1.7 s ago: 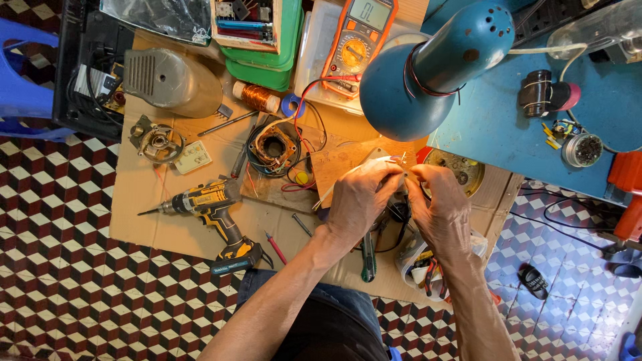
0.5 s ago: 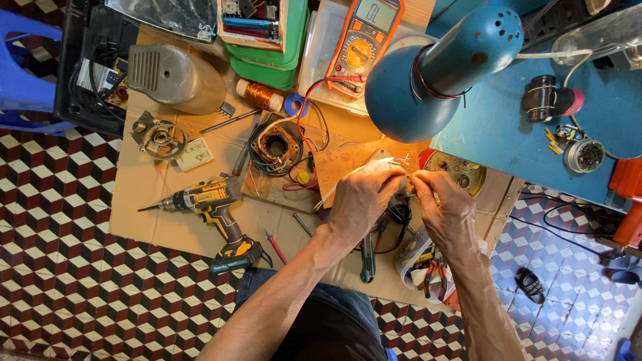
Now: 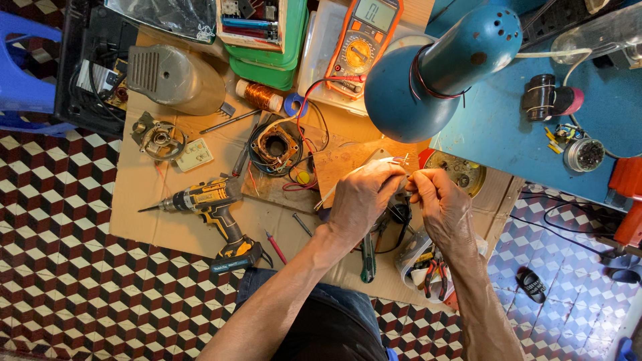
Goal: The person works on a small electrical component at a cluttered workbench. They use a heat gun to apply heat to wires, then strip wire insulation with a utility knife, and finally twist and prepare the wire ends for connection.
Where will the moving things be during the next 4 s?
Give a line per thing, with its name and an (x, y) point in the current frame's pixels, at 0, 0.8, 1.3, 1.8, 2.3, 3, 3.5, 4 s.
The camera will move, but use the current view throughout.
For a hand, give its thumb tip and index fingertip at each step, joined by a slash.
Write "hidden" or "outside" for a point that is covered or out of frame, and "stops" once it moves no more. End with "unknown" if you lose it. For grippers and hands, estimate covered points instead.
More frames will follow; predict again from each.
right hand: (419, 176)/(414, 179) (436, 179)/(449, 160) (409, 180)/(414, 171) (413, 177)/(415, 174) (415, 173)/(410, 178) (411, 182)/(417, 174) (415, 179)/(415, 177) (417, 176)/(409, 182)

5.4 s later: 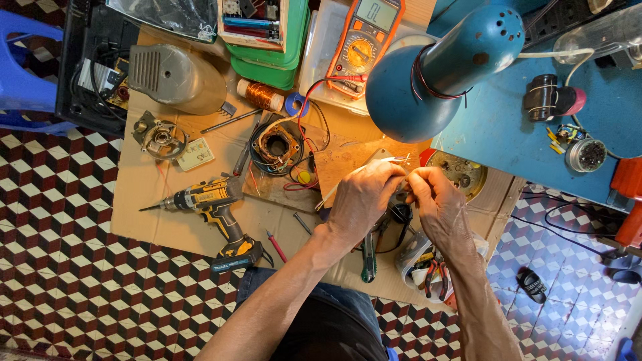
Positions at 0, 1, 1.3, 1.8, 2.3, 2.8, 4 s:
small motor stator with white lead wires: (397, 179) (396, 179) (396, 180) (395, 180) (395, 180) (393, 184) (411, 195)
left hand: (401, 179)/(400, 173) (399, 179)/(398, 172) (399, 179)/(397, 172) (399, 179)/(397, 172) (397, 178)/(397, 172) (396, 180)/(396, 174) (410, 192)/(411, 184)
right hand: (416, 177)/(411, 179) (414, 182)/(420, 176) (411, 186)/(421, 173) (414, 182)/(418, 176) (425, 180)/(421, 174) (412, 183)/(415, 177) (445, 187)/(436, 179)

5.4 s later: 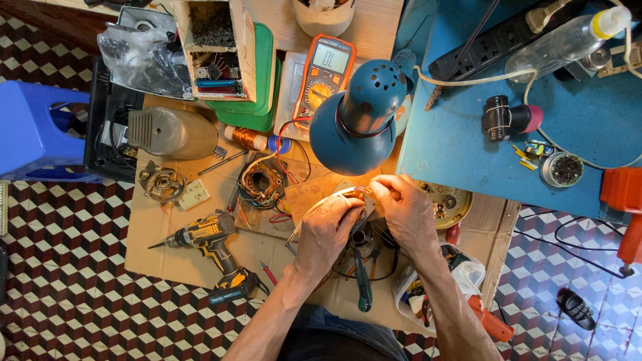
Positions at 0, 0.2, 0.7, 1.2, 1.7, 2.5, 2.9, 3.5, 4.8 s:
right hand: (377, 189)/(377, 183) (372, 188)/(373, 181) (372, 188)/(370, 181) (369, 197)/(372, 187) (365, 193)/(369, 186) (357, 178)/(360, 172) (366, 184)/(364, 177) (373, 195)/(374, 189) (367, 185)/(366, 181)

